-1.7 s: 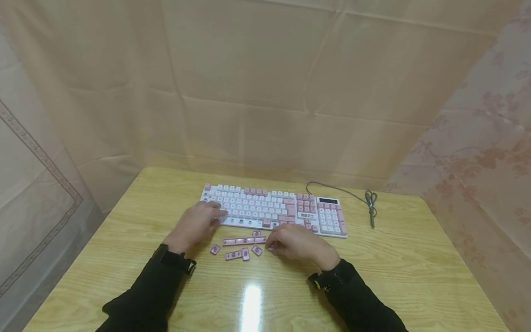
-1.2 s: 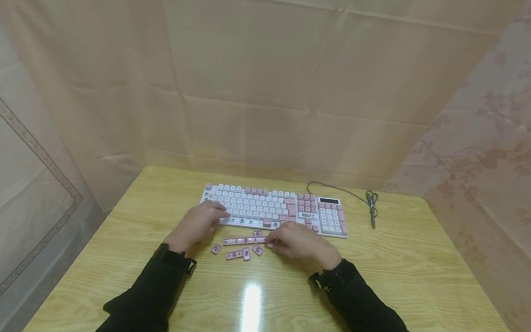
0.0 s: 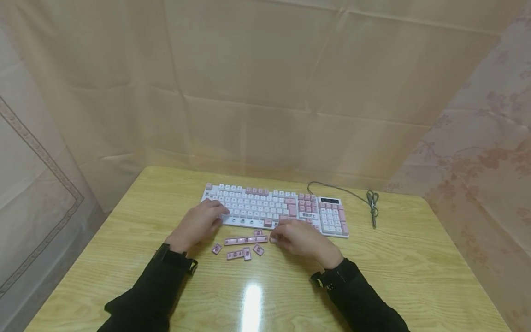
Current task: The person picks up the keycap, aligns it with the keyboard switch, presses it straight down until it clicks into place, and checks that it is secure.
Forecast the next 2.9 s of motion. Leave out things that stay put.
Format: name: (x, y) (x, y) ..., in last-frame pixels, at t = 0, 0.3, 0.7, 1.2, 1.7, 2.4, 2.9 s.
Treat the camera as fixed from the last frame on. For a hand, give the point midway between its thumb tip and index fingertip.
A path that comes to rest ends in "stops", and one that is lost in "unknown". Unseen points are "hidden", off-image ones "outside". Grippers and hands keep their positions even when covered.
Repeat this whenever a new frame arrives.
small pink keycap: (273, 240) (273, 240) (274, 238) (274, 240) (275, 240) (279, 225) (277, 222)
right hand: (273, 241) (273, 239) (274, 240) (275, 241) (275, 241) (280, 226) (277, 221)

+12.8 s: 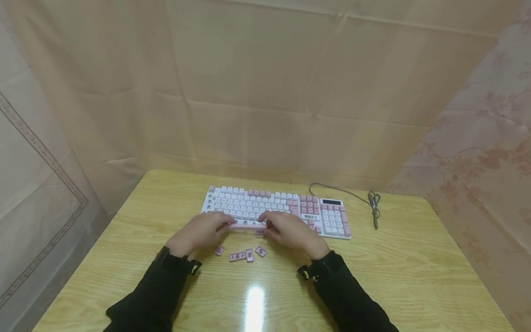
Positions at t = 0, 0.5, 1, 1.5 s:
left hand: (235, 228) (235, 217) (237, 219) unknown

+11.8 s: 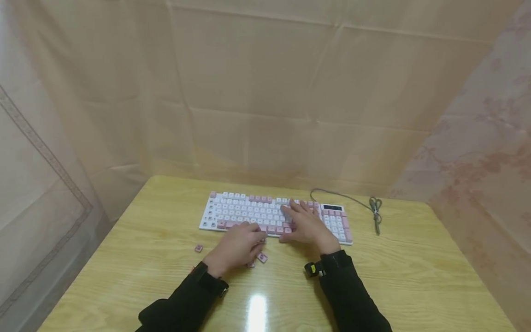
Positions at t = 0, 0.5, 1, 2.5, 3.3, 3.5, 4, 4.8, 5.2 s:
small pink keycap: (261, 241) (259, 244) (252, 241) (235, 225) (206, 222) (206, 223) (205, 221) stops
left hand: (265, 242) (261, 248) (251, 247) (240, 226) (211, 224) (211, 223) (207, 223) stops

